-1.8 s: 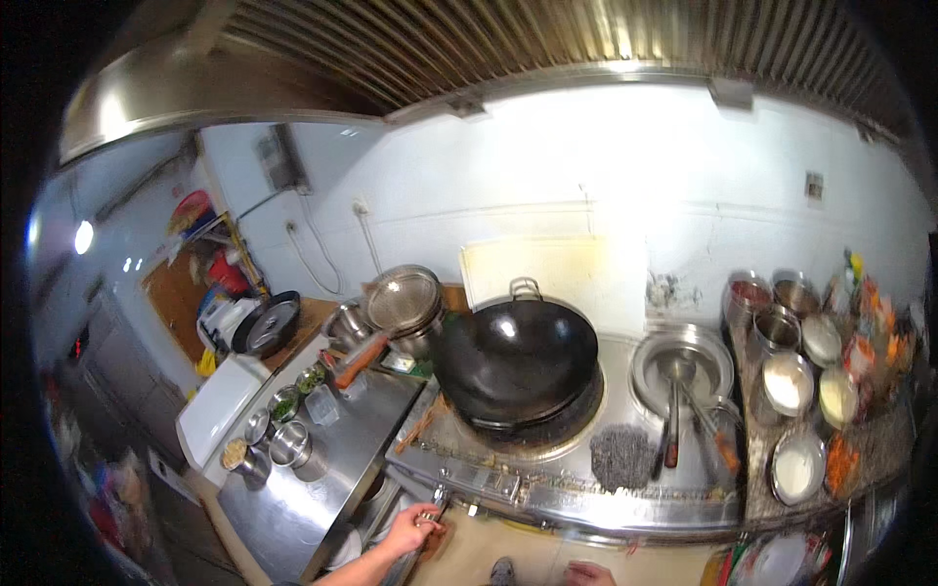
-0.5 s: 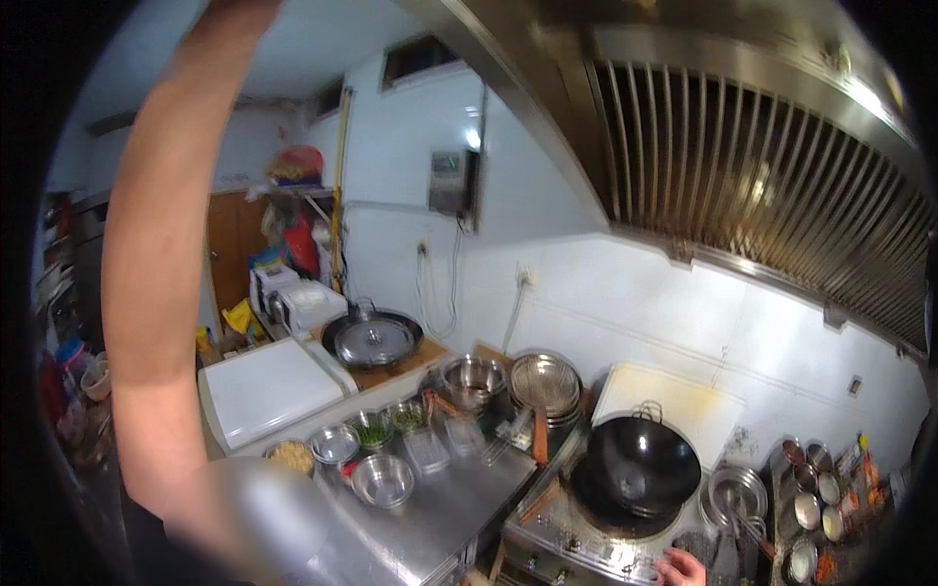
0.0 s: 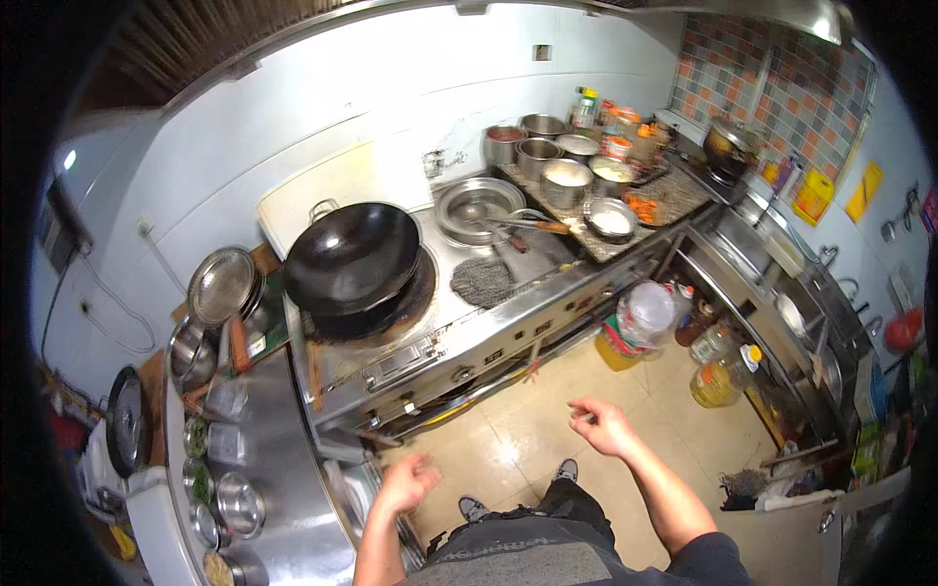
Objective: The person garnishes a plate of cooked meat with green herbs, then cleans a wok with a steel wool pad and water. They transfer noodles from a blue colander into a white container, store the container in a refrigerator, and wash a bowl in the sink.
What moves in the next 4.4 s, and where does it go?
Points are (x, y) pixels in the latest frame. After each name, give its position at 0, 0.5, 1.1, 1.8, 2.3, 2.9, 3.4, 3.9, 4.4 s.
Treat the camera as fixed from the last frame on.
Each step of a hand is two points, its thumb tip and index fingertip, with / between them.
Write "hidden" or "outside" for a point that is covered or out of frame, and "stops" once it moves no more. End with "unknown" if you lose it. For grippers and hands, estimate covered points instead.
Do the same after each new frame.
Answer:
white rectangular container of noodles: hidden (787, 249) (787, 249) (787, 249) (786, 250) (788, 251) (772, 263) (802, 282) (817, 363)
left hand: (438, 476)/(428, 461) (582, 407)/(569, 401) (600, 393)/(599, 395) (769, 239)/(761, 244) (768, 241)/(766, 245) (767, 249)/(767, 253) (771, 289)/(758, 289) (821, 319)/(808, 325) (840, 390)/(837, 390)
right hand: (573, 424)/(572, 404) (698, 446)/(701, 439) (759, 413)/(759, 413) (808, 279)/(801, 286) (799, 276)/(794, 278) (806, 282)/(803, 282) (799, 280)/(790, 280) (797, 259)/(790, 270) (788, 309)/(779, 320)

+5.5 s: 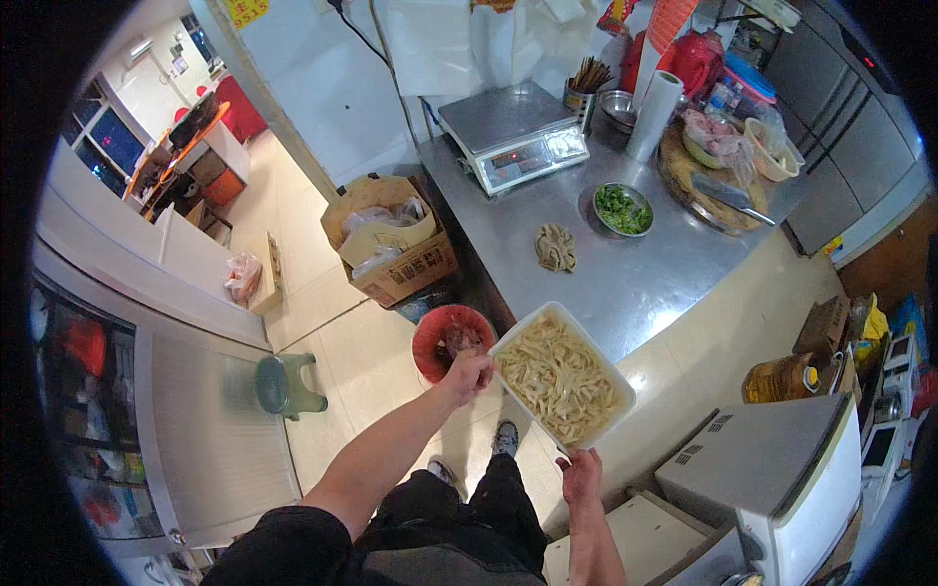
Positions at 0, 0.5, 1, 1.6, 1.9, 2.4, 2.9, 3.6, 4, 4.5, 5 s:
white rectangular container of noodles: (561, 377) (574, 323) (570, 293) hidden hidden hidden hidden hidden hidden hidden hidden
stack of patterned white and red bowls: outside outside outside outside outside outside outside (238, 556) (234, 547) (226, 542) (219, 539)
left hand: (494, 364)/(487, 367) (521, 291)/(513, 294) (465, 357)/(460, 355) outside outside outside outside (203, 583)/outside stops
right hand: (574, 450)/(577, 441) (571, 402)/(573, 403) (580, 360)/(570, 362) (328, 498)/(331, 484) (266, 540)/(263, 530) (213, 571)/(212, 568) (182, 571)/(182, 566) (195, 566)/(193, 560) stops

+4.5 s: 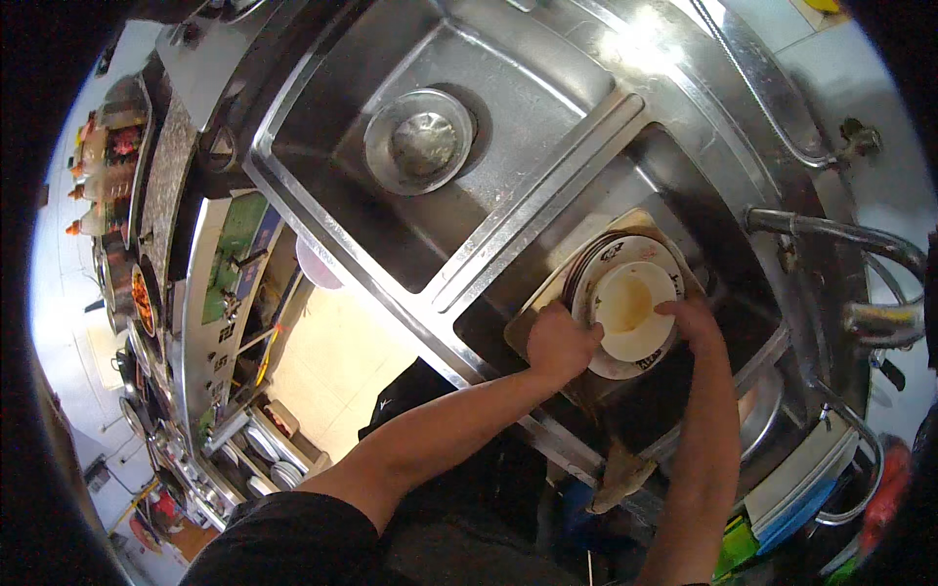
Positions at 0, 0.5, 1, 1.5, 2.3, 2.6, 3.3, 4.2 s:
stack of patterned white and red bowls: (626, 305) (624, 313) (630, 317) (626, 333) (623, 310) (622, 307) (623, 308) (611, 334)
left hand: (597, 329)/(561, 318) (589, 317)/(569, 313) (588, 319)/(565, 324) (587, 337)/(562, 344) (587, 333)/(564, 340) (584, 339)/(548, 328) (584, 323)/(553, 311) (591, 332)/(559, 326)
right hand: (659, 308)/(669, 281) (666, 328)/(674, 320) (676, 331)/(697, 328) (674, 353)/(688, 349) (667, 327)/(682, 314) (659, 314)/(687, 291) (662, 315)/(680, 301) (634, 359)/(629, 351)

